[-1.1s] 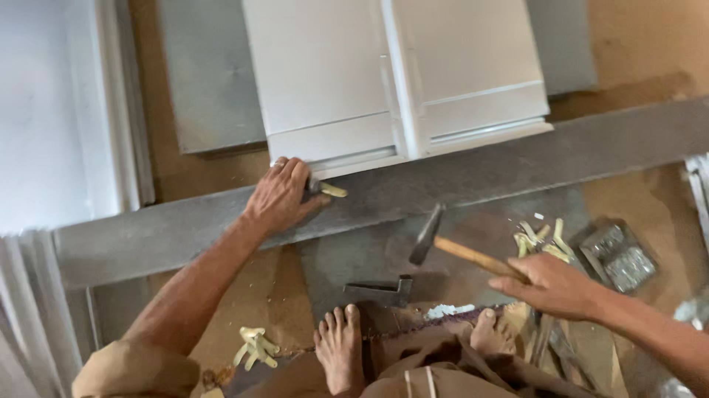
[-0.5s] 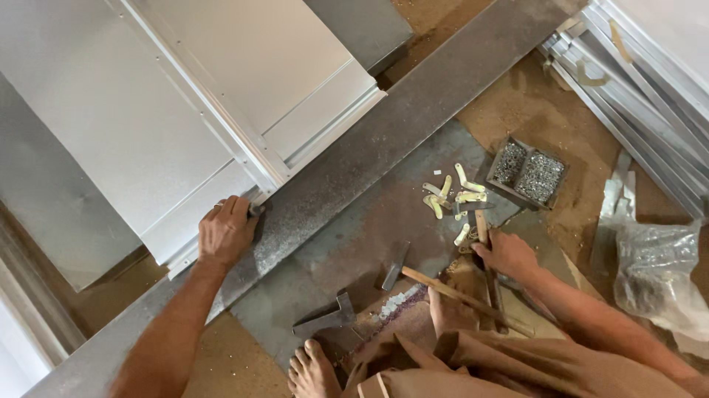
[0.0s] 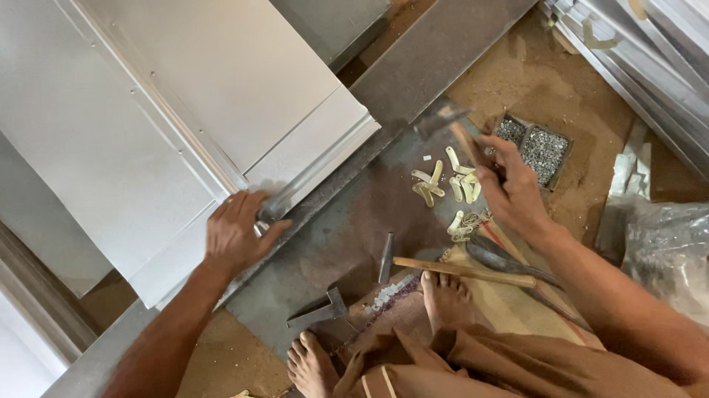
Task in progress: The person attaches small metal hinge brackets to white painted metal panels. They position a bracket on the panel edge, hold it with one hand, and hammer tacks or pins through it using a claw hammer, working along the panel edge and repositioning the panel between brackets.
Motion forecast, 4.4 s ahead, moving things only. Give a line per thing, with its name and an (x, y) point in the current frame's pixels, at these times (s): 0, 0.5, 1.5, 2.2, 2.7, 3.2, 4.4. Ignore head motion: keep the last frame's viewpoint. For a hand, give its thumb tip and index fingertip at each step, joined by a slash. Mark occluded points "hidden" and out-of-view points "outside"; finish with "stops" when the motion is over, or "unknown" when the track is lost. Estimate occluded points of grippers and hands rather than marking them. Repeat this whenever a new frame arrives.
larger hammer with long darkened wooden handle: (476, 157) (419, 110) (467, 117) (441, 134) (439, 124) (472, 57) (304, 196)
white painted metal panel: (172, 116) (185, 122) (176, 115) (182, 120) (203, 95) (191, 98) (195, 126)
dark steel bar tool: (263, 219) (289, 207) (288, 206) (287, 207) (316, 180) (315, 179) (260, 221)
left hand: (288, 221)/(267, 197) (306, 206)/(291, 172) (307, 206)/(290, 172) (307, 205)/(289, 172) (332, 178)/(315, 145) (332, 177)/(314, 144) (270, 233)/(239, 211)
right hand: (481, 170)/(485, 141) (416, 127)/(410, 96) (472, 145)/(467, 115) (445, 148)/(428, 126) (419, 112)/(414, 119) (457, 60)/(459, 44) (344, 194)/(342, 170)

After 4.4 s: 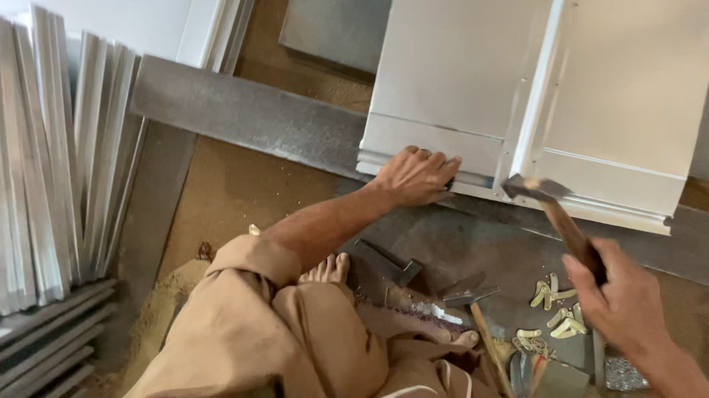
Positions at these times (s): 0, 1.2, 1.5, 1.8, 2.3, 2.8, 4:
larger hammer with long darkened wooden handle: (571, 234) (387, 120) (388, 112) (425, 96) (403, 123) (398, 128) (368, 88)
white painted metal panel: (541, 83) (524, 55) (526, 55) (529, 63) (525, 67) (526, 63) (523, 34)
dark steel bar tool: (456, 179) (423, 166) (430, 166) (445, 171) (460, 178) hidden (443, 174)
left hand: (447, 192)/(457, 156) (479, 172)/(485, 168) (478, 175)/(479, 175) (473, 178)/(470, 182) (475, 174)/(476, 173) (478, 172)/(481, 168) (467, 176)/(471, 178)
right hand: (569, 259)/(583, 242) (357, 137)/(358, 131) (357, 123)/(344, 123) (414, 105)/(408, 96) (396, 137)/(358, 137) (395, 144)/(351, 153) (343, 128)/(346, 130)

